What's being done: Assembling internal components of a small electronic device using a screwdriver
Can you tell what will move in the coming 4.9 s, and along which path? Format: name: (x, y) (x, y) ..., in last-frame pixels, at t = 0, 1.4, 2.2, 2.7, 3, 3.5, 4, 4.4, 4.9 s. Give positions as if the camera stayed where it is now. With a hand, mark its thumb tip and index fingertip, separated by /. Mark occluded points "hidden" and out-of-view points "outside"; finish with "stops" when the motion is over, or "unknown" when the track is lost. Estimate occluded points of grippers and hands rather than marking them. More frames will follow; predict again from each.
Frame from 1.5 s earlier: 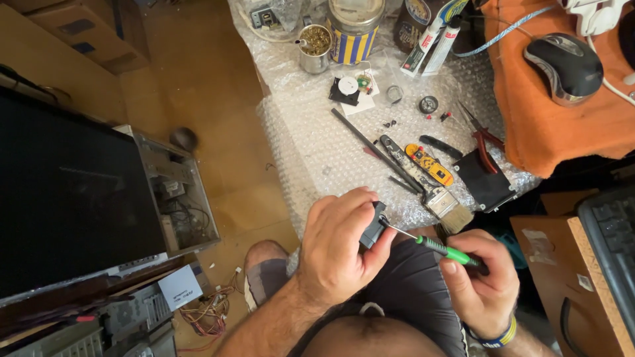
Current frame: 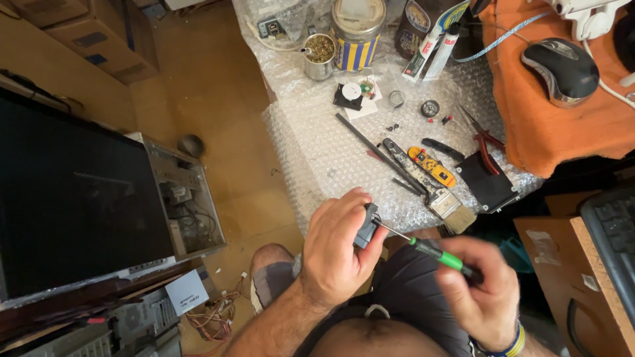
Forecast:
black toy car chassis with green circuit board: (365, 228) (361, 229) (358, 231) (358, 230) (356, 230) (341, 232) (343, 238) (316, 232) (341, 205)
green and black screwdriver: (439, 255) (434, 255) (435, 256) (439, 252) (436, 253) (424, 205) (398, 223) (407, 223) (461, 214)
left hand: (385, 227)/(363, 215) (380, 228)/(359, 215) (377, 228)/(357, 215) (379, 228)/(357, 216) (378, 229)/(355, 215) (307, 195)/(298, 176) (305, 216)/(302, 188) (288, 202)/(281, 185) (324, 173)/(318, 157)
right hand: (445, 268)/(453, 256) (450, 266)/(443, 272) (448, 266)/(448, 270) (450, 265)/(461, 261) (454, 264)/(453, 262) (429, 257)/(428, 224) (396, 262)/(404, 233) (411, 255)/(413, 232) (472, 232)/(476, 217)

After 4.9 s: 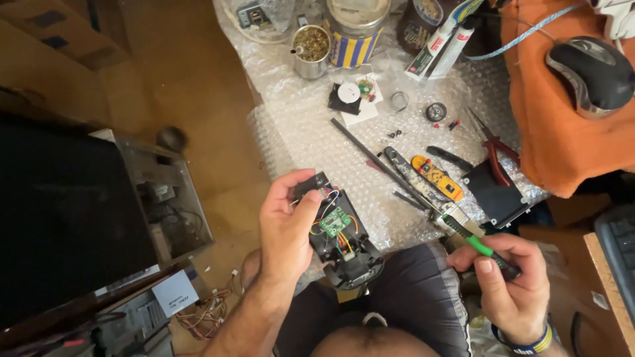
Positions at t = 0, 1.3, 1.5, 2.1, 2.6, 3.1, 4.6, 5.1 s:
black toy car chassis with green circuit board: (338, 230) (349, 217) stops
green and black screwdriver: (472, 241) (468, 161) (460, 156) (468, 163) (476, 214) (485, 236) (368, 179) (334, 175)
left hand: (319, 193)/(311, 175) (297, 197)/(293, 176) (295, 202)/(289, 182) (329, 197)/(324, 180) (395, 202)/(392, 183) (389, 218)/(390, 207) (288, 216)/(276, 203) (299, 209)/(283, 190)
right hand: (485, 263)/(488, 245) (487, 177)/(486, 165) (475, 168)/(474, 158) (488, 179)/(488, 167) (505, 236)/(499, 216) (520, 261)/(510, 237) (384, 191)/(385, 164) (344, 184)/(345, 161)

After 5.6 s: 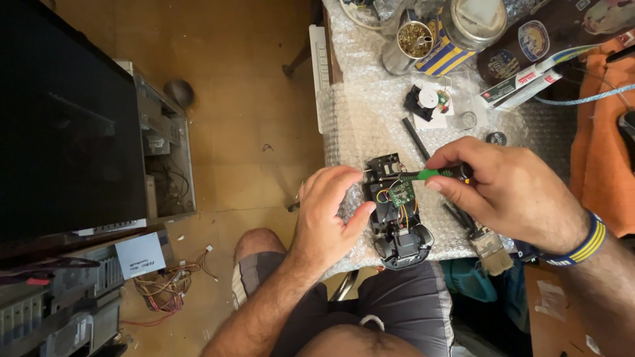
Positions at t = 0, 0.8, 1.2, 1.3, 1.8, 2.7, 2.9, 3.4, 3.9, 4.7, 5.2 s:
green and black screwdriver: (422, 175) (406, 175) (404, 177) (406, 175) (406, 175) (408, 175) (406, 173) (408, 174) (407, 174) (401, 175) (400, 177)
left hand: (371, 201)/(362, 177) (379, 197)/(378, 180) (378, 198)/(377, 180) (378, 198)/(378, 181) (377, 198)/(377, 181) (377, 199)/(376, 179) (377, 199)/(374, 174) stops
right hand: (432, 185)/(435, 166) (412, 188)/(418, 162) (409, 189)/(418, 164) (403, 185)/(434, 167) (409, 186)/(426, 163) (406, 186)/(422, 167) (403, 185)/(425, 166) (401, 183)/(434, 170) (401, 188)/(425, 164) (399, 186)/(422, 168) (390, 187)/(423, 169)

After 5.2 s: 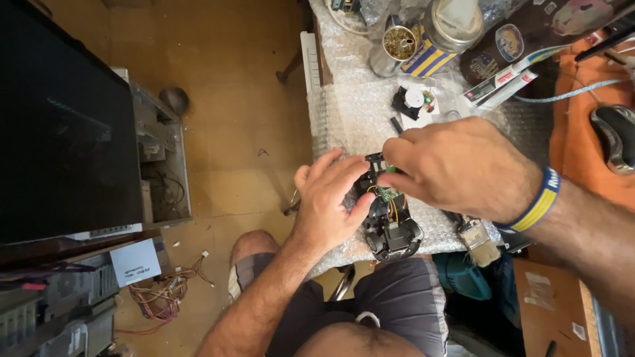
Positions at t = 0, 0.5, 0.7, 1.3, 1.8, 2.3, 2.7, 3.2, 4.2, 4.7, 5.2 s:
black toy car chassis with green circuit board: (388, 207) (393, 208) (395, 207) (402, 234) (439, 294) (471, 332) (471, 334) (458, 328) outside (450, 289) (464, 292)
green and black screwdriver: (390, 170) (514, 197) (529, 248) (433, 282) (463, 336) (470, 327) (469, 326) (466, 328) outside (562, 338) (508, 295)
left hand: (370, 193)/(367, 168) (380, 179)/(377, 156) (386, 178)/(384, 161) (398, 196)/(399, 182) (466, 304)/(460, 231) outside outside outside/(559, 355) outside/(508, 347) (480, 294)/(450, 239) outside/(432, 229)
right hand: (381, 179)/(412, 162) (521, 206)/(550, 208) (519, 266)/(524, 246) (411, 279)/(413, 279) (430, 334)/(437, 314) (448, 324)/(444, 300) (443, 322)/(440, 308) (435, 333)/(434, 320) outside (410, 310)/(463, 246) (440, 336)/(486, 222)

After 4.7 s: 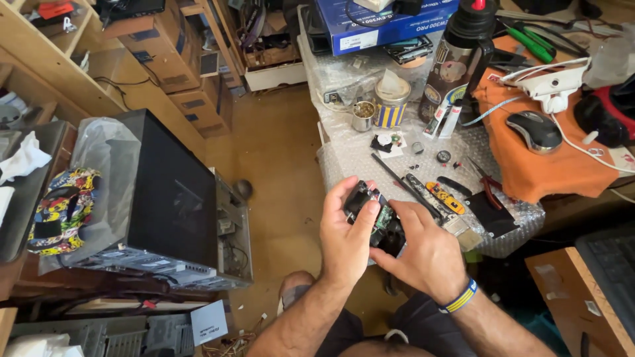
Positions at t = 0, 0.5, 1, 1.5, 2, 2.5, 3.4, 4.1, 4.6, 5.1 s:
black toy car chassis with green circuit board: (378, 221) (381, 217) (373, 210) (358, 191) (358, 180) (367, 173) (369, 155) (351, 231) (344, 218) (358, 217)
green and black screwdriver: (449, 237) (423, 225) (418, 218) (442, 227) (447, 235) (449, 233) (455, 238) (438, 242) (467, 274) (472, 288)
left hand: (373, 203)/(357, 181) (356, 232)/(353, 182) (376, 235)/(359, 181) (370, 204)/(344, 144) (374, 205)/(357, 119) (372, 213)/(373, 124) (352, 178)/(364, 119) (344, 261)/(337, 185) (302, 223)/(335, 171) (309, 217)/(354, 187)
right hand: (370, 253)/(393, 203) (384, 259)/(401, 184) (384, 257)/(394, 184) (413, 237)/(411, 210) (417, 244)/(414, 223) (425, 245)/(419, 225) (430, 248)/(423, 231) (419, 251)/(411, 231) (425, 266)/(437, 248) (427, 258)/(443, 249)

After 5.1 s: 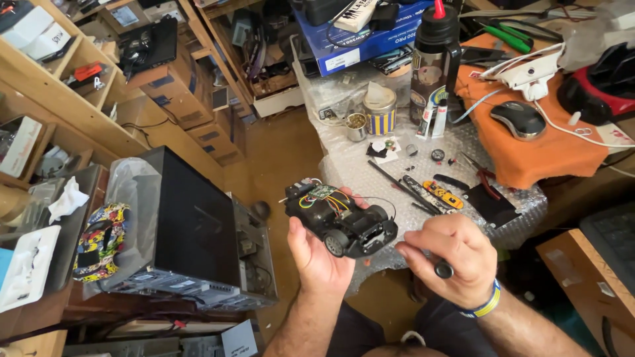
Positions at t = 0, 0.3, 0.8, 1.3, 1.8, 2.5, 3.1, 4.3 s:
black toy car chassis with green circuit board: (338, 216) (339, 206) (339, 204) (340, 206) (342, 211) (344, 211) (330, 220) (269, 260)
green and black screwdriver: (442, 269) (446, 234) (438, 230) (434, 232) (436, 236) (435, 241) (446, 227) (380, 202)
left hand: (294, 220)/(332, 190) (298, 217)/(323, 190) (300, 215)/(323, 190) (303, 215)/(326, 192) (305, 218)/(323, 194) (307, 218)/(324, 190) (304, 235)/(307, 185) (228, 269)/(267, 214)
right hand: (401, 246)/(411, 236) (408, 220)/(411, 207) (405, 214)/(406, 205) (406, 216)/(404, 205) (406, 219)/(406, 211) (404, 223)/(400, 215) (420, 224)/(420, 211) (379, 210)/(383, 199)

